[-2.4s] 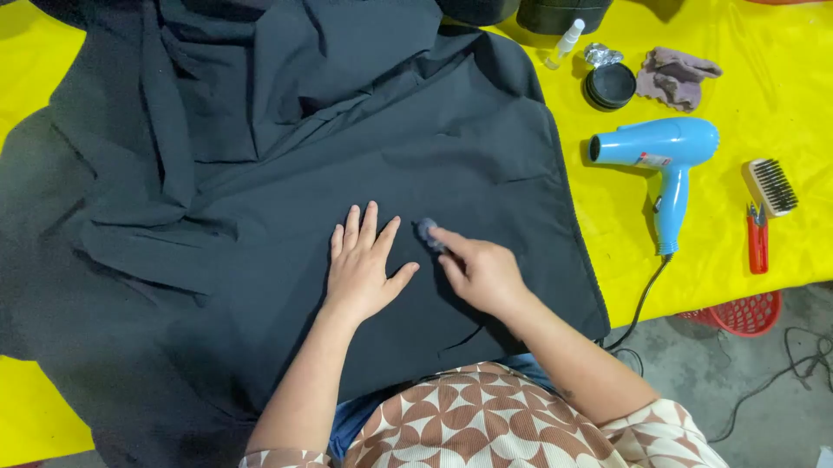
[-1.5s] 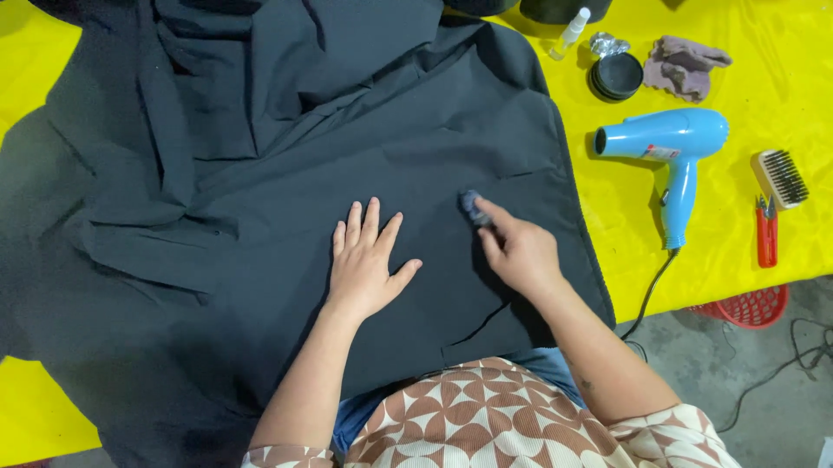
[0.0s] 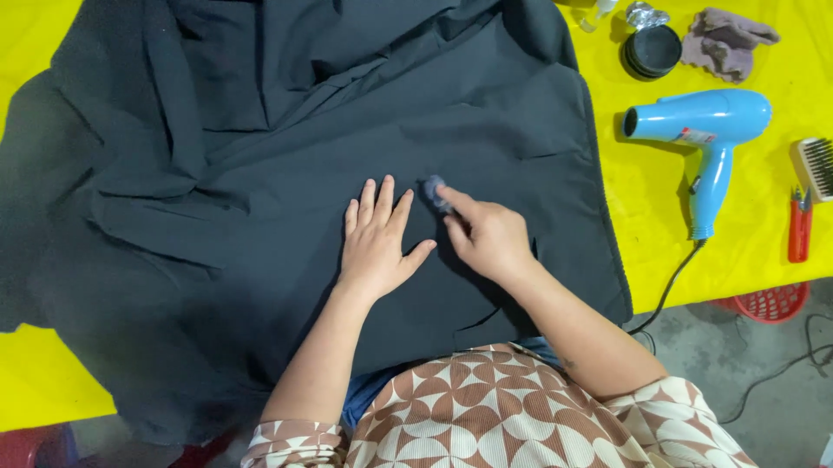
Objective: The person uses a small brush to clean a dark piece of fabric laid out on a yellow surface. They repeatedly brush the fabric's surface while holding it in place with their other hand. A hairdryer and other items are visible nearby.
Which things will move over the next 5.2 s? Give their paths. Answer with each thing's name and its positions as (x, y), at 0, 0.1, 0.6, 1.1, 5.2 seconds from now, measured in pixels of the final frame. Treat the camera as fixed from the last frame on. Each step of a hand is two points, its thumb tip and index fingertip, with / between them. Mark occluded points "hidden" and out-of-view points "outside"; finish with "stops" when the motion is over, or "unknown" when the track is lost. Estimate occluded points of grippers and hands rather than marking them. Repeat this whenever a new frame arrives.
small cloth-tipped stick brush: (442, 203) (436, 206) (455, 211) (499, 206) (489, 251)
left hand: (432, 244)/(409, 195) (432, 244)/(409, 195) (432, 243)/(409, 195) (430, 240)/(408, 200) outside
right hand: (453, 220)/(445, 193) (446, 221)/(437, 193) (465, 231)/(458, 200) (500, 225)/(496, 189) (499, 271)/(484, 237)

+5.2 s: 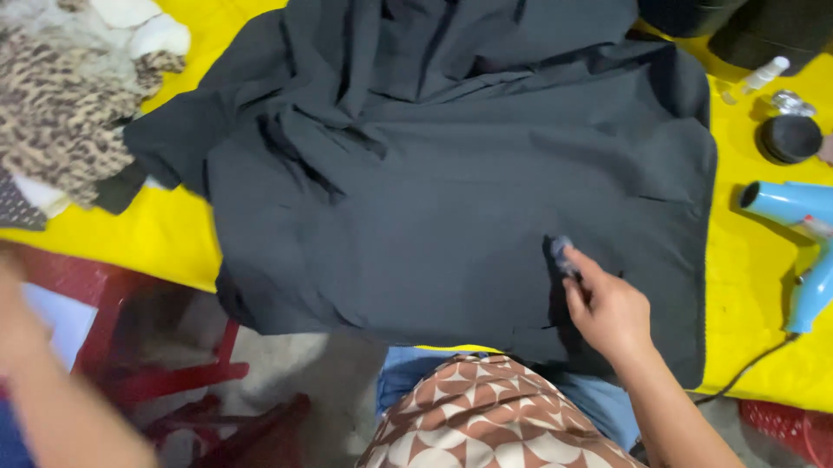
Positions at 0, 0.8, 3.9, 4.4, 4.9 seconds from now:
small cloth-tipped stick brush: (568, 264) (546, 263) (545, 215) (579, 213) (617, 217)
left hand: (16, 235)/(18, 277) (92, 106)/outside unknown
right hand: (571, 285)/(567, 250) (557, 284)/(554, 250) (550, 234)/(551, 205) (579, 231)/(585, 201) (611, 234)/(620, 201)

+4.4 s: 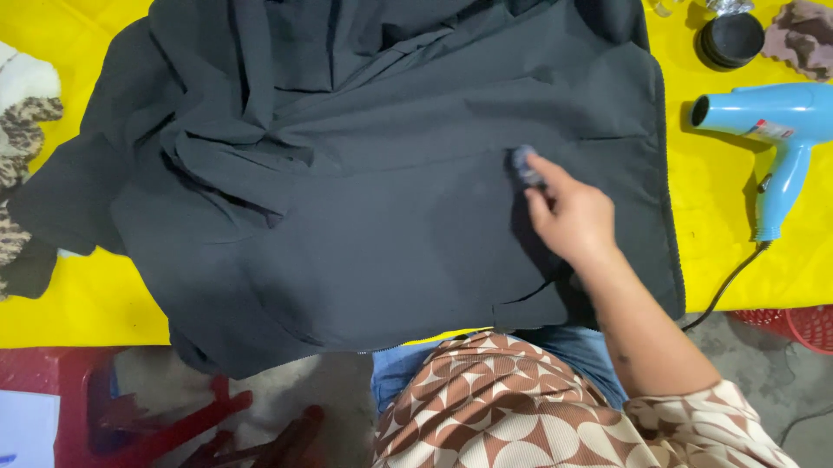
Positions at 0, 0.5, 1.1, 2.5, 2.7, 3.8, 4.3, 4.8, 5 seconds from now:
small cloth-tipped stick brush: (531, 175) (570, 171) (566, 181) (542, 169) (568, 166) (556, 170) (543, 172) (524, 168) (545, 165)
right hand: (535, 195)/(534, 162) (567, 191)/(570, 154) (563, 201)/(567, 163) (545, 189)/(544, 155) (571, 184)/(572, 149) (555, 187)/(554, 150) (542, 189)/(542, 153) (527, 186)/(527, 151) (542, 183)/(543, 147)

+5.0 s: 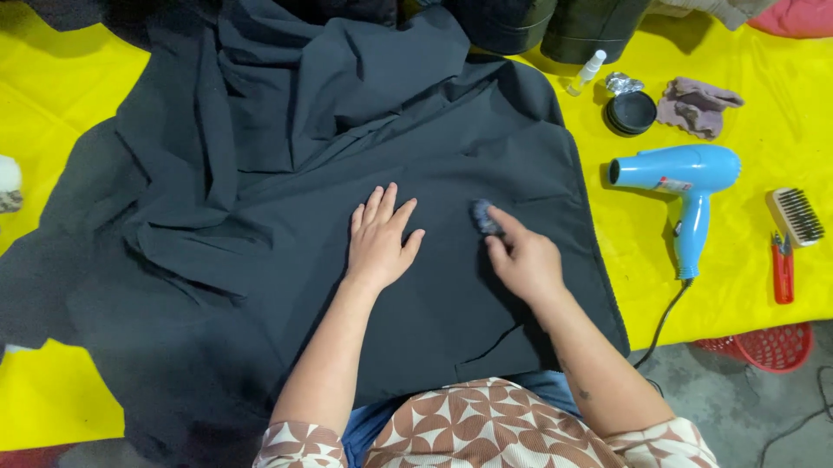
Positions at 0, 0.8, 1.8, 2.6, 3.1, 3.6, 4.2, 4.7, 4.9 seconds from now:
small cloth-tipped stick brush: (491, 226) (446, 241) (501, 233) (571, 258) (585, 257) (547, 254) (543, 257) (441, 272) (477, 253)
dark fabric jacket: (325, 217) (325, 217) (325, 217) (325, 217) (322, 231) (335, 235) stops
left hand: (420, 232)/(412, 204) (415, 230)/(414, 204) (419, 232)/(416, 204) (482, 290)/(467, 237) (490, 351)/(480, 297) (476, 325)/(470, 265) (383, 239)/(364, 203) (433, 286)/(413, 235) (434, 286)/(413, 234)
right hand: (490, 242)/(487, 210) (458, 256)/(450, 229) (503, 249)/(501, 218) (571, 279)/(580, 247) (586, 276)/(598, 248) (551, 268)/(560, 240) (544, 272)/(553, 246) (460, 287)/(442, 263) (483, 274)/(471, 245)

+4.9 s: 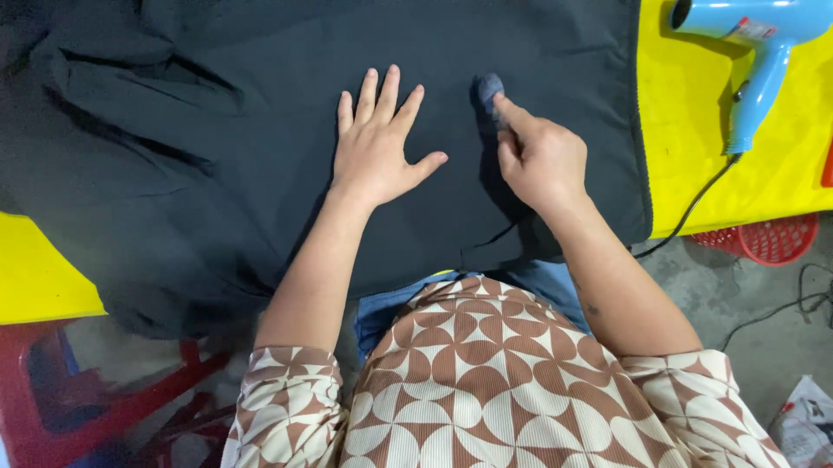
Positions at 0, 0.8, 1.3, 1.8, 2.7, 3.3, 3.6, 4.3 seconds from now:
small cloth-tipped stick brush: (497, 110) (448, 130) (546, 95) (543, 97) (438, 112) (458, 132) (562, 87) outside
left hand: (442, 152)/(418, 85) (441, 153)/(417, 86) (438, 154)/(414, 86) (440, 153)/(418, 87) (418, 62)/(407, 11) (416, 63)/(411, 30) (417, 49)/(405, 0) outside/(443, 0)
right hand: (502, 138)/(490, 100) (466, 154)/(456, 126) (547, 118)/(560, 83) (542, 123)/(556, 86) (464, 134)/(444, 105) (485, 163)/(470, 130) (571, 116)/(567, 84) outside

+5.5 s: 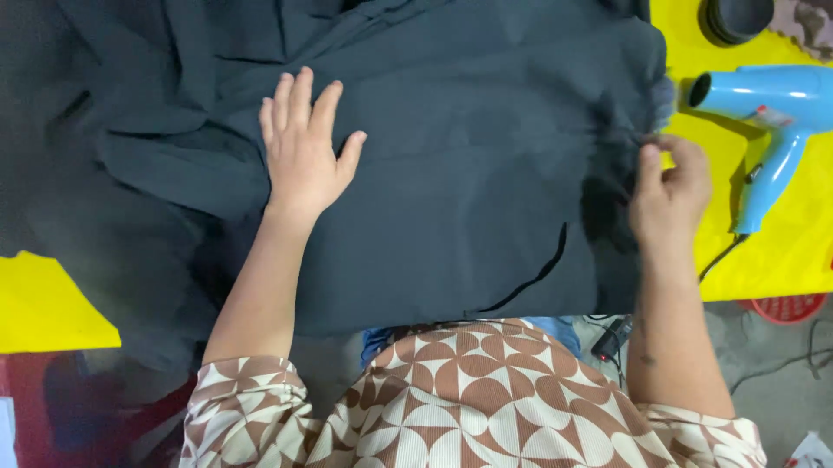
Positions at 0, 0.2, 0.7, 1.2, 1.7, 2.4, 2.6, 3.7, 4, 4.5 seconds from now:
small cloth-tipped stick brush: (660, 120) (660, 115) (709, 55) (646, 85) (603, 161) (500, 180) (488, 179) (473, 175) (536, 154) (522, 152)
dark fabric jacket: (332, 140) (325, 137) (335, 121) (340, 123) (347, 130) stops
left hand: (359, 133)/(337, 88) (317, 119)/(288, 90) (305, 71)/(298, 83) (363, 99)/(338, 55) (470, 178)/(456, 127) (470, 181)/(452, 125) stops
right hand: (645, 150)/(646, 144) (620, 139)/(653, 133) (674, 94)/(684, 74) (633, 107)/(658, 83) (585, 176)/(609, 135) (513, 198)/(509, 172) (500, 194)/(498, 177) (483, 195)/(484, 190) (535, 176)/(537, 170) (527, 173)/(527, 164)

